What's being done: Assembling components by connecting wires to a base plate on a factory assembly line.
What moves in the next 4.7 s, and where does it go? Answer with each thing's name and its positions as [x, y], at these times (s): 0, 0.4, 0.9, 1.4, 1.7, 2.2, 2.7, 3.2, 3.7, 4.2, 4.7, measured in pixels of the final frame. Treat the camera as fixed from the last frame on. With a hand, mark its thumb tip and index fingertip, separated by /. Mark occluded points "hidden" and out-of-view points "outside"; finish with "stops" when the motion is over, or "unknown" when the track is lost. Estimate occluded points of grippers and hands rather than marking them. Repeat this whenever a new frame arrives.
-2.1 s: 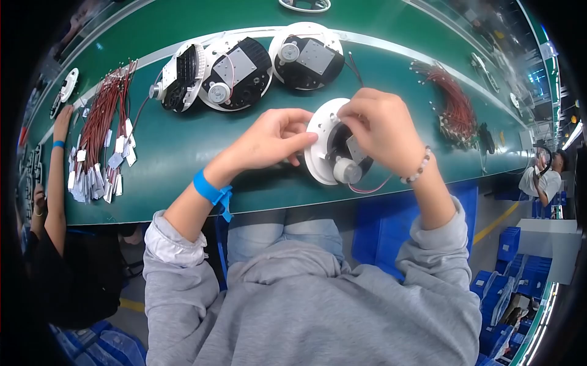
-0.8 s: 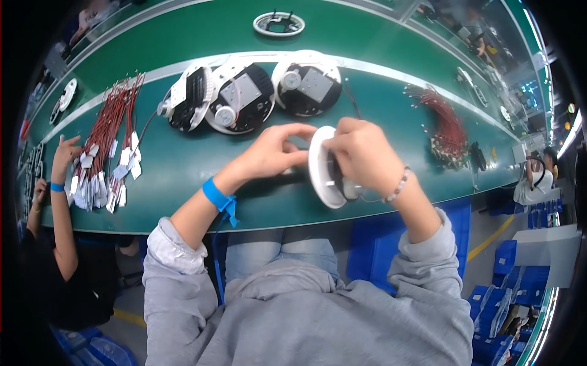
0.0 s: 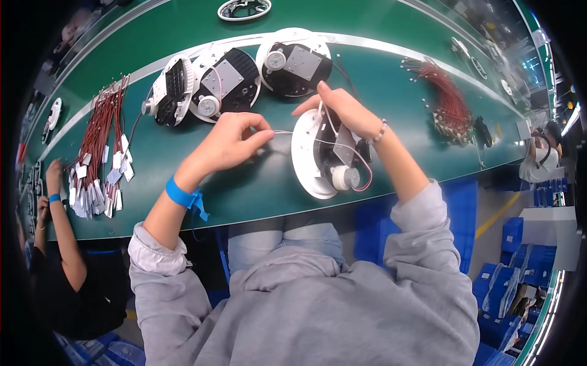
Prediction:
round white base plate with black module and motor: [326, 153] [324, 157] [318, 162] [322, 160] stops
red and black wires with small circuit board: [350, 84] [350, 84] [350, 84] [350, 84] [362, 104] [369, 103] [398, 102] [525, 82] [382, 67] [337, 107] [308, 113]
left hand: [272, 135]/[267, 141] [226, 121]/[218, 138] [258, 115]/[268, 85] [276, 139]/[274, 144] [255, 128]/[265, 118] [212, 121]/[218, 99] [347, 103]/[343, 107] [332, 94]/[349, 80] [338, 93]/[341, 53] [311, 122]/[309, 127] [305, 121]/[313, 127]
right hand: [317, 84]/[299, 117] [314, 98]/[307, 120] [305, 125]/[308, 131] [316, 117]/[319, 126] [354, 87]/[365, 93] [382, 109]/[383, 104] [369, 131]/[372, 129] [366, 124]/[349, 112] [370, 108]/[367, 100] [338, 130]/[344, 130] [332, 125]/[334, 121]

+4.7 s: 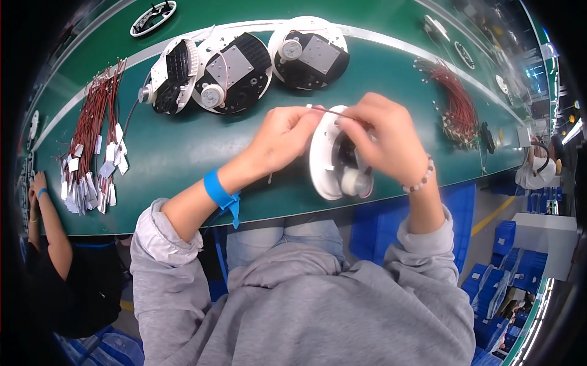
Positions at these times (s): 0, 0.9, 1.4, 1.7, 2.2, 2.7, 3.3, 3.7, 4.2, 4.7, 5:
round white base plate with black module and motor: [338, 156] [340, 150] [340, 150] [342, 149] [340, 149] [338, 150] [339, 157] [338, 166] [286, 190] [51, 107] [64, 123]
round white base plate with black module and motor: [436, 28] [436, 28] [436, 28] [436, 28] [436, 28] [436, 28] [436, 28] [436, 28] [436, 28] [436, 28] outside
red and black wires with small circuit board: [349, 117] [366, 125] [358, 124] [357, 124] [348, 123] [329, 123] [257, 135] hidden hidden hidden hidden
left hand: [320, 116]/[326, 122] [318, 117]/[328, 121] [320, 119]/[332, 120] [320, 121]/[331, 121] [324, 122]/[334, 125] [322, 124]/[330, 124] [187, 143]/[194, 144] [335, 115]/[332, 110] [284, 224]/[275, 203] [52, 120]/[49, 132] [65, 130]/[62, 136]
right hand: [349, 123]/[351, 119] [375, 111]/[380, 114] [363, 116]/[369, 117] [366, 123]/[376, 127] [360, 128]/[361, 123] [347, 126]/[348, 120] [352, 123]/[336, 119] [353, 126]/[339, 120] [333, 139]/[325, 147] [378, 82]/[377, 93] [375, 12]/[378, 3]

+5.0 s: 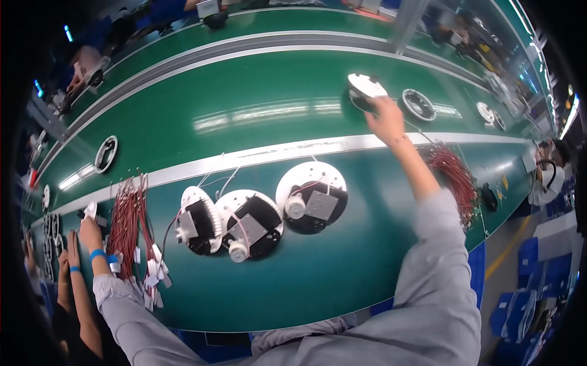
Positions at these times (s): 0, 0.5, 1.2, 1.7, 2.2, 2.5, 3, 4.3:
round white base plate with black module and motor: [367, 91] [364, 92] [344, 298] [332, 297] [332, 297] [332, 297] [329, 305] [322, 306]
left hand: [93, 219]/[91, 223] [94, 196]/[78, 172] [327, 293]/[326, 267] [331, 281]/[319, 284] [317, 302]/[325, 302] [319, 289]/[333, 291] [309, 259]/[324, 247] [327, 274]/[327, 269]
right hand: [369, 111]/[371, 99] [376, 81]/[376, 77] [338, 275]/[327, 270] [403, 213]/[403, 211] [343, 227]/[339, 203] [334, 236]/[333, 220] [336, 263]/[327, 256] [335, 275]/[332, 271]

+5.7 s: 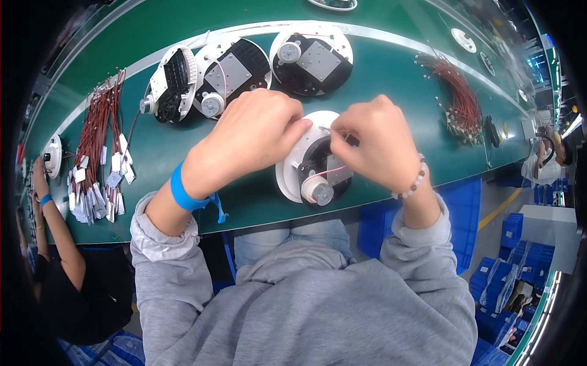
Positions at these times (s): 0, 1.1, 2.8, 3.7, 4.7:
round white base plate with black module and motor: [315, 160] [317, 172] [325, 171] [328, 138] [328, 138]
red and black wire with white tag: hidden hidden hidden [95, 135] [53, 114]
red and black wire with small circuit board: hidden hidden hidden [456, 90] [511, 120]
left hand: [305, 124]/[288, 125] [316, 134]/[319, 140] [248, 55]/[240, 35] [102, 130]/[99, 128] unknown
right hand: [343, 132]/[345, 133] [325, 134]/[329, 107] [333, 144]/[332, 141] [448, 94]/[452, 95] [541, 116]/[537, 117]

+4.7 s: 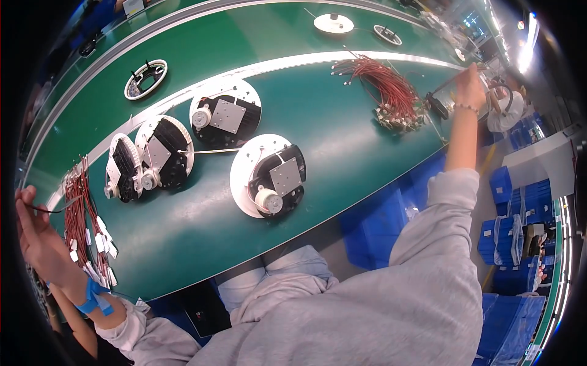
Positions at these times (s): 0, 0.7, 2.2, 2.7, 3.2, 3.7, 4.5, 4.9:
round white base plate with black module and motor: [268, 177] [268, 177] [275, 173] [277, 175] [279, 178] [282, 183] [286, 181] [287, 180]
red and black wire with white tag: [41, 210] [46, 208] [285, 128] [284, 131] [284, 119] [267, 144] [277, 157] [275, 155]
red and black wire with small circuit board: [445, 86] [426, 53] [320, 181] [319, 181] [317, 171] [395, 123] hidden hidden
right hand: [475, 67]/[472, 70] [413, 22]/[419, 20] [283, 144]/[289, 138] [284, 145]/[291, 140] [281, 139]/[289, 139] [268, 147]/[275, 143] [283, 150]/[288, 148] [282, 147]/[287, 146]

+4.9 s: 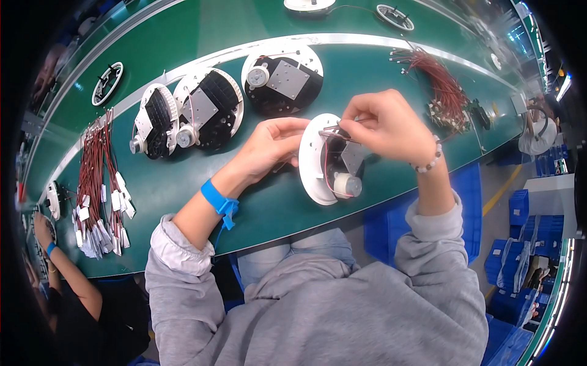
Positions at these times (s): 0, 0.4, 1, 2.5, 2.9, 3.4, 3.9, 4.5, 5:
round white base plate with black module and motor: [331, 159] [331, 160] [332, 158] [336, 160] [338, 163] [340, 157] [335, 162] [343, 166] [340, 176]
red and black wire with white tag: [338, 131] [336, 133] [336, 131] [325, 135] [331, 138] [327, 130] [321, 135] [278, 145] [259, 158]
red and black wire with small circuit board: hidden hidden hidden hidden hidden hidden hidden [305, 146] [284, 162]
left hand: [311, 134]/[317, 126] [311, 135]/[318, 126] [312, 137]/[320, 127] [312, 143]/[321, 130] [316, 146]/[324, 130] [316, 142]/[324, 126] [313, 138]/[320, 132] [238, 142]/[242, 140] [203, 148]/[191, 111]
right hand: [348, 124]/[352, 124] [347, 130]/[351, 129] [346, 126]/[349, 126] [334, 130]/[335, 126] [340, 137]/[334, 129] [335, 128]/[332, 125] [334, 134]/[329, 131] [336, 127]/[327, 133] [340, 142]/[328, 140]

